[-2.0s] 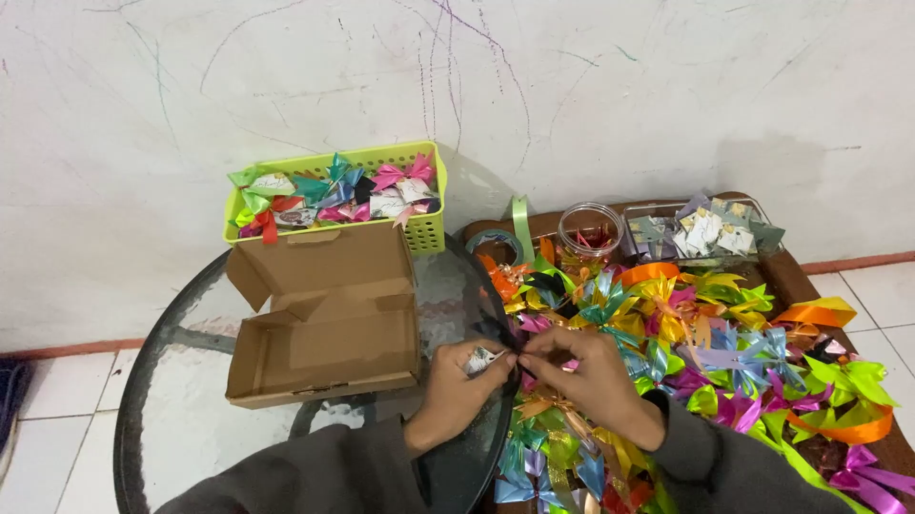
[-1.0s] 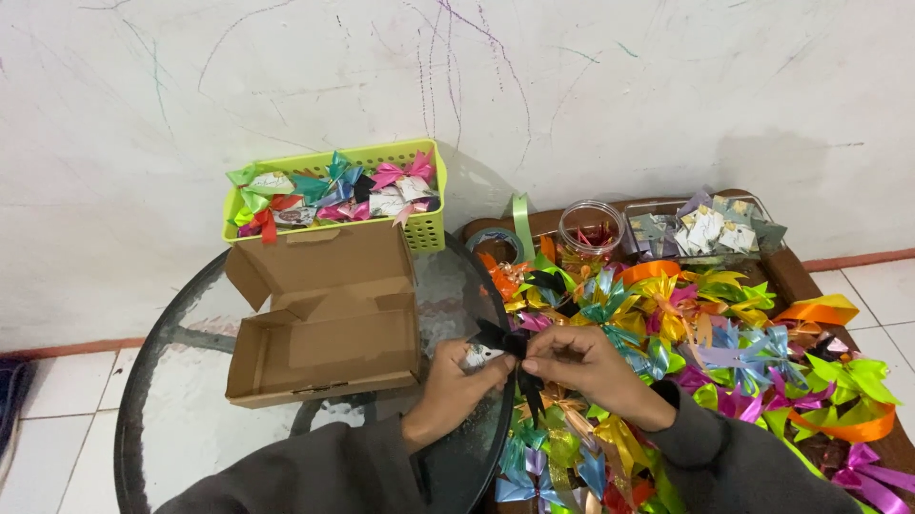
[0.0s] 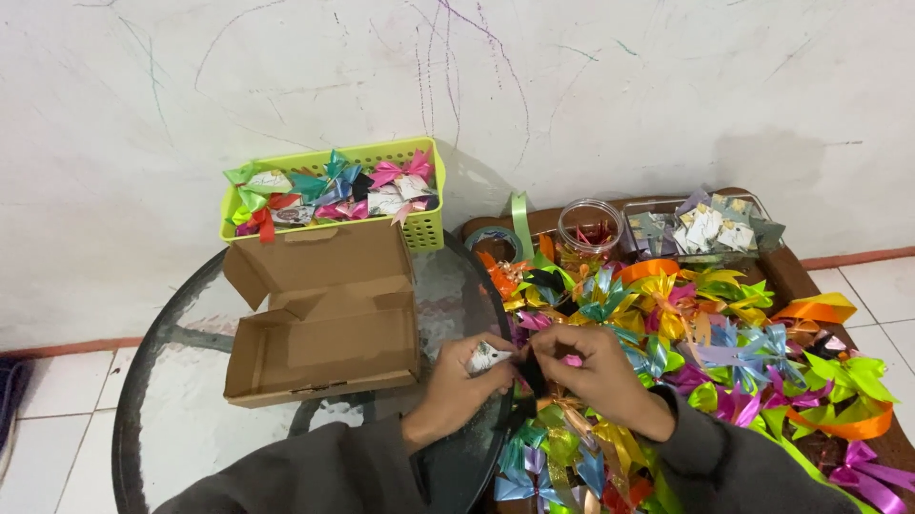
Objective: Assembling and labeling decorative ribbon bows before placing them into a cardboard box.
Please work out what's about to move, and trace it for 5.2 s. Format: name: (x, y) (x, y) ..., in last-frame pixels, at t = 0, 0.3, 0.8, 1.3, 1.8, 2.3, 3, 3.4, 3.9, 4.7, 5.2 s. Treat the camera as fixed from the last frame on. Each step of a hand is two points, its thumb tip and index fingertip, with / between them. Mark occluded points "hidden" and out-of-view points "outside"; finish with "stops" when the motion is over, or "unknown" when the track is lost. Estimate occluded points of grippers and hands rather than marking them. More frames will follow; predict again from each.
black ribbon bow: (529, 370) (548, 415) (546, 407) (544, 398) (542, 388) (524, 339) (520, 341) (527, 349) (526, 360) (524, 345) (528, 342)
white paper label tag: (488, 357) (484, 352) (484, 351) (484, 347) (488, 349) (484, 350) (484, 359) (485, 348) (514, 348) (516, 352) (524, 358)
left hand: (509, 374)/(518, 359) (511, 357)/(516, 355) (510, 358)/(515, 355) (502, 352)/(519, 348) (506, 355)/(521, 343) (510, 362)/(508, 338) (514, 367)/(503, 378) (492, 341)/(497, 343) (499, 348)/(515, 332) (507, 356)/(515, 337) (514, 365)/(522, 344)
right hand: (544, 365)/(533, 360) (540, 350)/(530, 339) (560, 439)/(537, 421) (562, 435)/(559, 436) (562, 394)/(552, 395) (546, 350)/(528, 336) (533, 358)/(530, 363) (537, 362)/(538, 347) (530, 369)/(528, 353) (533, 361)/(531, 325) (543, 348)/(538, 320)

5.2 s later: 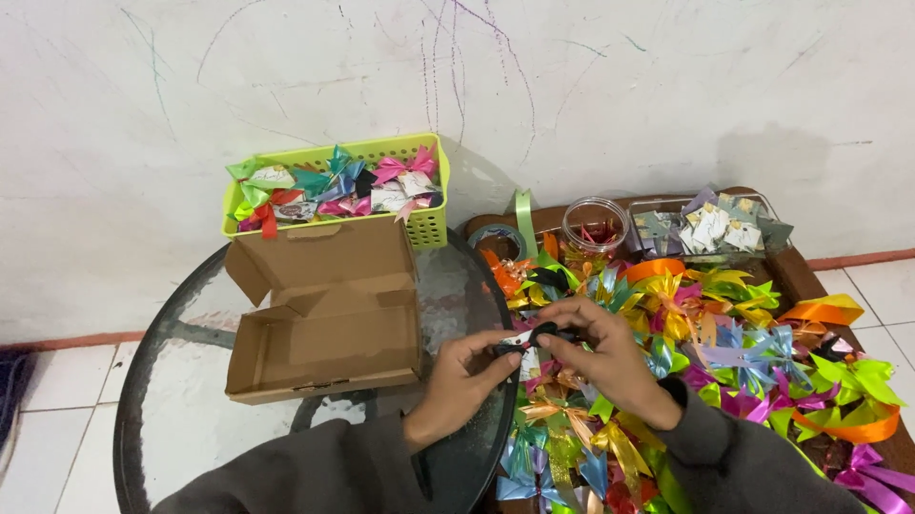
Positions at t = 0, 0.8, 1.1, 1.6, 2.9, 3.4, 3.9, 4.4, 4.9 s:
black ribbon bow: (529, 340) (525, 340) (525, 342) (523, 355) (521, 353) (513, 353) stops
white paper label tag: (525, 356) (519, 363) (519, 366) (522, 379) (524, 379) (524, 380) (525, 376) (520, 362) (525, 370)
left hand: (515, 363)/(524, 342) (509, 353)/(512, 350) (509, 355)/(512, 352) (512, 368)/(515, 351) (515, 365)/(521, 355) (516, 363)/(523, 354) (505, 358)/(518, 350) (502, 348)/(514, 339) (509, 357)/(513, 324)
right hand: (544, 345)/(540, 318) (535, 356)/(537, 357) (531, 363)/(526, 336) (522, 374)/(517, 349) (534, 370)/(519, 347) (527, 366)/(525, 346) stops

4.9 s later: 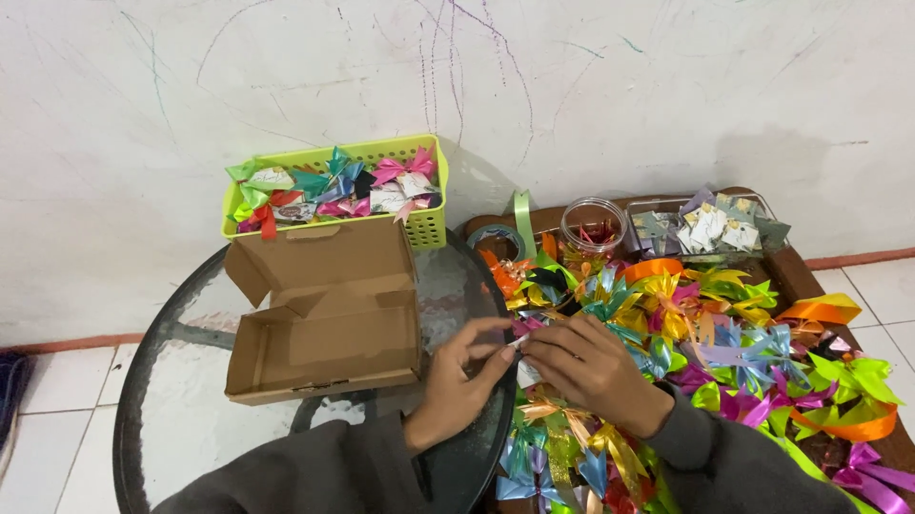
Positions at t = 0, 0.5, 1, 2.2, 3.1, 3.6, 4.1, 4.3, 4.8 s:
black ribbon bow: (509, 353) (534, 352) (535, 354) (537, 358) (522, 347) (516, 339) (519, 340) (521, 346) (524, 352)
white paper label tag: (525, 370) (526, 381) (522, 382) (531, 400) (513, 370) (515, 363) (524, 355) (523, 373) (522, 384)
left hand: (508, 357)/(512, 324) (518, 369)/(522, 361) (516, 365)/(519, 361) (518, 369)/(521, 374) (500, 350)/(503, 350) (500, 352)/(502, 360) (500, 353)/(504, 359) (504, 354)/(508, 361) (507, 358)/(509, 366)
right hand: (532, 361)/(526, 346) (533, 368)/(533, 349) (533, 372)/(524, 355) (527, 388)/(530, 339) (527, 385)/(570, 386) (499, 417)/(535, 418) (520, 387)/(526, 404) (542, 362)/(544, 383) (548, 353)/(545, 297)

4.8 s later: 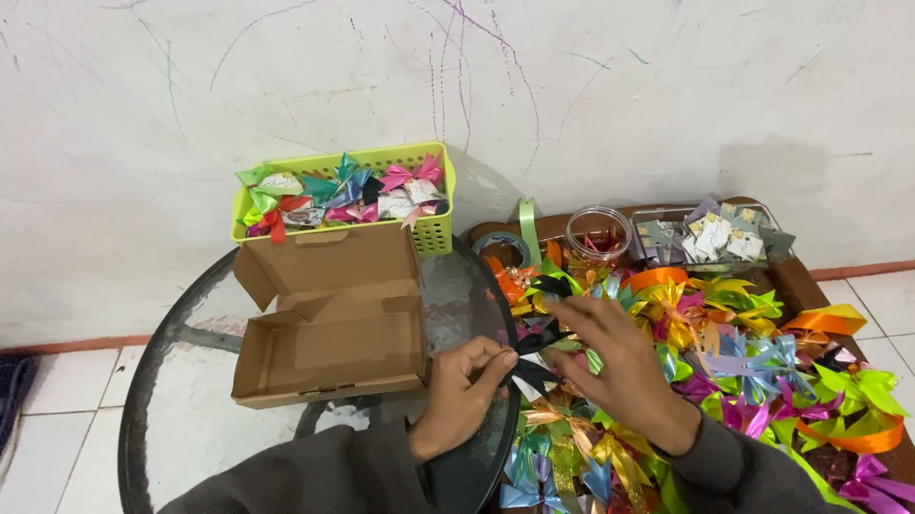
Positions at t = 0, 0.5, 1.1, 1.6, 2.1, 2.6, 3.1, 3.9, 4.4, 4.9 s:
black ribbon bow: (528, 356) (523, 356) (527, 361) (536, 360) (533, 360) (537, 360) stops
white paper label tag: (526, 387) (521, 383) (520, 388) (540, 387) (544, 384) (547, 390) (544, 392) (552, 384) (541, 383) hidden
left hand: (511, 361)/(513, 369) (507, 357)/(511, 365) (510, 361)/(515, 359) (516, 365)/(521, 361) (515, 366)/(517, 358) (516, 368)/(519, 362) (516, 373)/(519, 359) (524, 392)/(527, 357) (514, 377)/(523, 362) (520, 378)/(525, 362)
right hand: (551, 356)/(549, 301) (547, 390)/(560, 395) (558, 389)/(588, 400) (533, 378)/(541, 377) (535, 366)/(535, 351) (529, 370)/(545, 385) (532, 369)/(543, 380) (537, 376)/(535, 370) (534, 368)/(539, 374) (535, 372)/(551, 381)

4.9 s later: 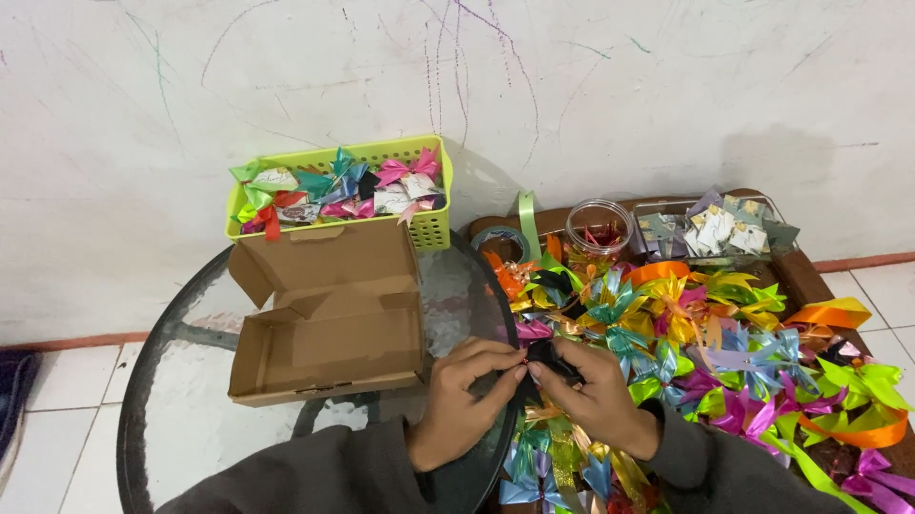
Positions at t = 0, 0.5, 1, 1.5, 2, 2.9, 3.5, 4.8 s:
white paper label tag: hidden hidden hidden (535, 388) (532, 398) (535, 385) (549, 382) (552, 381)
right hand: (536, 370)/(552, 379) (535, 376)/(543, 376) (532, 382)/(539, 375) (535, 382)/(532, 375) (531, 388)/(528, 379) (540, 372)/(524, 350) (547, 364)/(538, 352) (546, 364)/(537, 367)

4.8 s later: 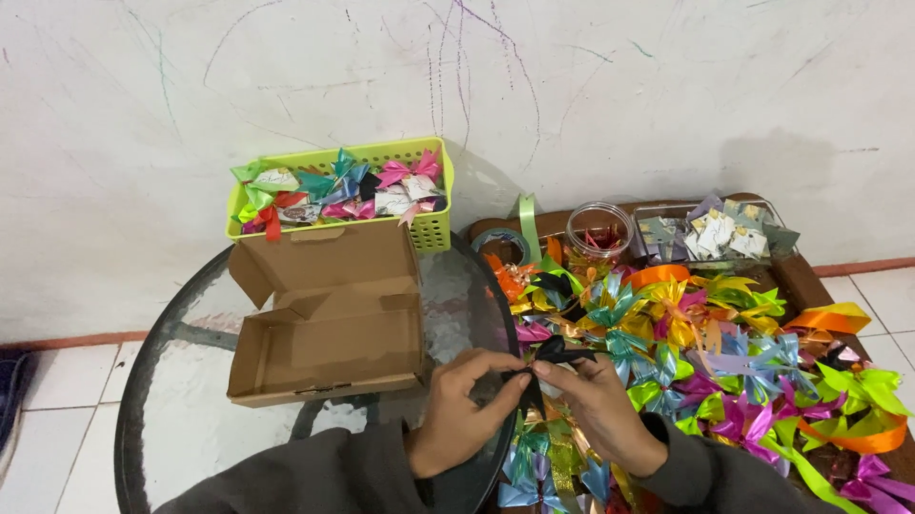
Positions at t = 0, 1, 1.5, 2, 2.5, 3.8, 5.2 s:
black ribbon bow: (545, 358) (535, 344) (530, 348) (525, 345) (521, 342) (520, 326) (399, 289)
white paper label tag: (552, 383) (537, 375) (536, 378) (533, 377) (524, 369) (531, 349) (420, 309)
left hand: (522, 385)/(519, 367) (511, 369)/(509, 355) (511, 369)/(511, 359) (511, 365)/(509, 368) (504, 356)/(504, 357) (501, 351)/(504, 347) (390, 318)/(370, 299)
right hand: (546, 366)/(536, 368) (540, 367)/(531, 364) (534, 377)/(527, 369) (546, 357)/(551, 304) (553, 351)/(546, 364) (530, 394)/(520, 365) (633, 351)/(620, 333)

